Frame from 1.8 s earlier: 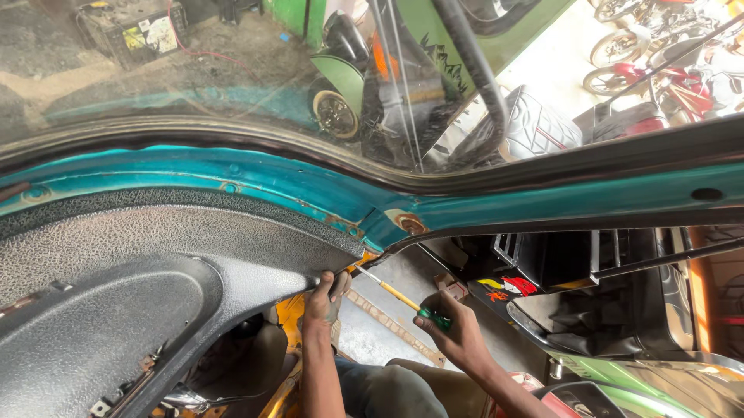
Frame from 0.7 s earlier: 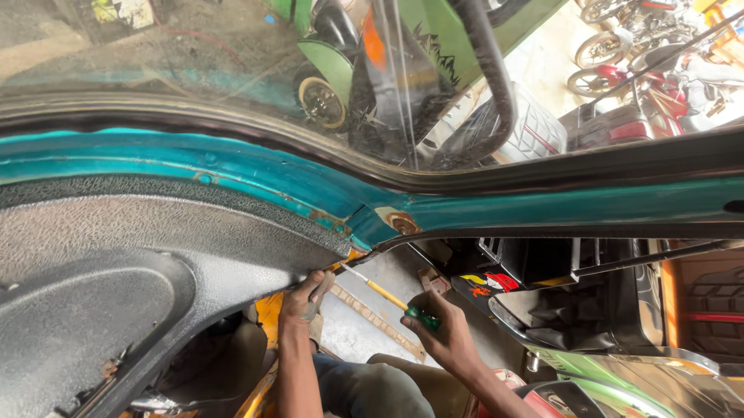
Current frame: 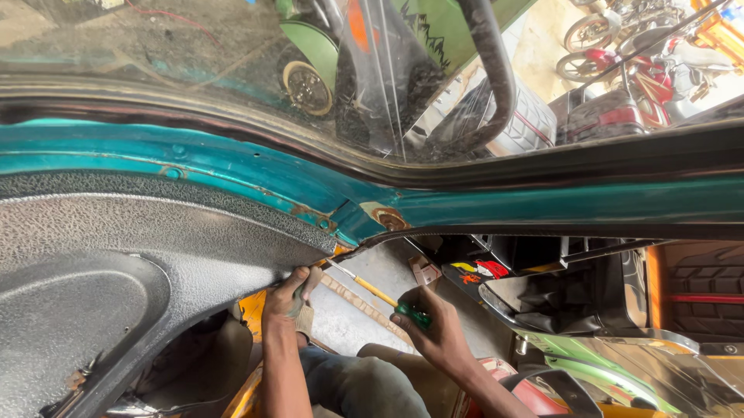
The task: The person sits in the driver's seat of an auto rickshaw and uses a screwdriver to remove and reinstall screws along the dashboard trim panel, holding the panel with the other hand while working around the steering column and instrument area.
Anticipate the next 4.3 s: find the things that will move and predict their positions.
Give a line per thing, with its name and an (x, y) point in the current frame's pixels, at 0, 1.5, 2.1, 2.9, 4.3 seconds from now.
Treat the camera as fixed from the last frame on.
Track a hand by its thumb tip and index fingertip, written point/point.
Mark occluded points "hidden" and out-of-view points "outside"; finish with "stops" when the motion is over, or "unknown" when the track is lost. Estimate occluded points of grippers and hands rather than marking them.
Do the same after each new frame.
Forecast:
screwdriver with green handle and yellow shaft: (384, 297) (403, 276) (361, 262) (355, 278) (341, 286)
gray plastic dashboard panel: (99, 300) (45, 330) outside (40, 351) (70, 357)
left hand: (305, 270)/(303, 276) (312, 279)/(308, 277) (305, 287)/(295, 274) (259, 251)/(248, 243) (286, 256)/(278, 246)
right hand: (392, 319)/(403, 309) (368, 303)/(375, 298) (333, 286)/(332, 271) (331, 304)/(333, 287) (325, 313)/(330, 298)

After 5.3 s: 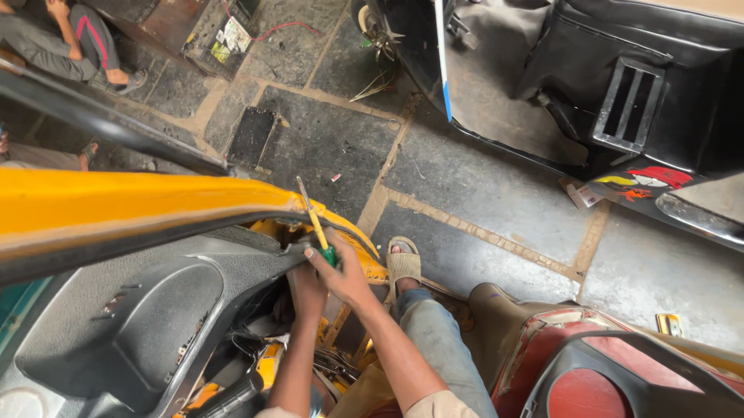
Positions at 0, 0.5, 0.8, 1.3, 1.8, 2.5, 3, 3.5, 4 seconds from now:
screwdriver with green handle and yellow shaft: (319, 229) (325, 233) (332, 238) (349, 230) stops
gray plastic dashboard panel: (139, 313) (149, 315) (148, 328) (158, 350) (150, 365) hidden hidden hidden hidden
left hand: (327, 258)/(318, 244) (297, 257)/(264, 230) (295, 246)/(268, 228) (295, 247)/(294, 233) (285, 250)/(292, 226) stops
right hand: (301, 247)/(308, 239) (309, 238)/(316, 233) (312, 237)/(322, 236) (317, 231)/(320, 238) (308, 234)/(314, 234) stops

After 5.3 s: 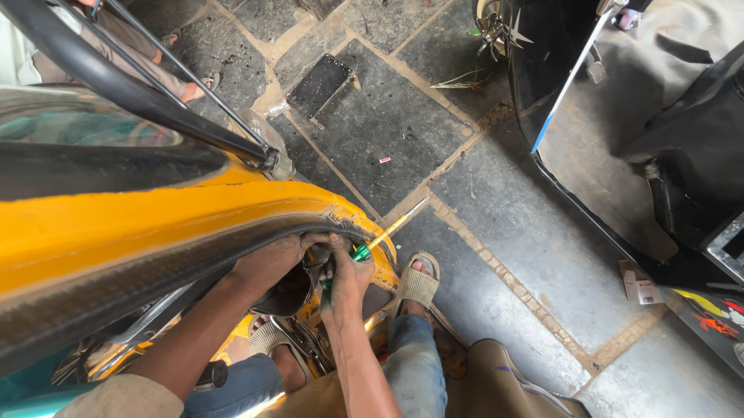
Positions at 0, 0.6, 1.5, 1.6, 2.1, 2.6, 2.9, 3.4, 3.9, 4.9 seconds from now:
screwdriver with green handle and yellow shaft: (377, 240) (375, 243) (380, 242) (381, 241) (401, 253) (389, 296) (380, 290) (381, 287) (381, 289) (397, 281)
gray plastic dashboard panel: (128, 320) (132, 325) (140, 293) (141, 290) (144, 275) (144, 244) (132, 249) (129, 255) stops
left hand: (323, 235)/(306, 216) (327, 234)/(320, 207) (335, 236)/(324, 216) (335, 237)/(325, 219) (339, 236)/(306, 221) (348, 227)/(291, 182) (352, 226)/(293, 189) (355, 228)/(291, 192) (355, 231)/(294, 193) (351, 228)/(290, 186)
right hand: (334, 228)/(338, 234) (336, 228)/(336, 233) (340, 232)/(344, 234) (340, 233)/(345, 234) (386, 278)/(412, 266) (401, 344)/(407, 311) (394, 328)/(396, 295) (394, 323)/(396, 290) (391, 325)/(395, 293) (406, 304)/(407, 295)

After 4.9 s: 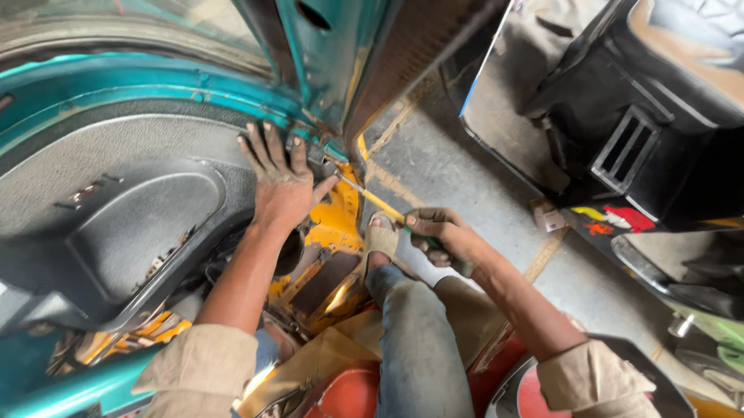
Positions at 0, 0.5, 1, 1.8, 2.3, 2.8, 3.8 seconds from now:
screwdriver with green handle and yellow shaft: (393, 212) (393, 212) (390, 203) (393, 196) (386, 199) (385, 204) (391, 203)
gray plastic dashboard panel: (122, 218) (122, 220) (109, 223) (104, 224) (106, 218) (104, 217) (111, 216)
left hand: (339, 178)/(294, 132) (338, 179)/(293, 128) (338, 173)/(291, 121) (344, 166)/(302, 108) (341, 169)/(301, 111) (344, 167)/(301, 111) (342, 174)/(307, 123)
right hand: (405, 229)/(402, 224) (403, 219)/(412, 222) (404, 224)/(418, 216) (399, 219)/(417, 207) (401, 222)/(412, 207) (398, 212)/(408, 212) (406, 223)/(416, 223)

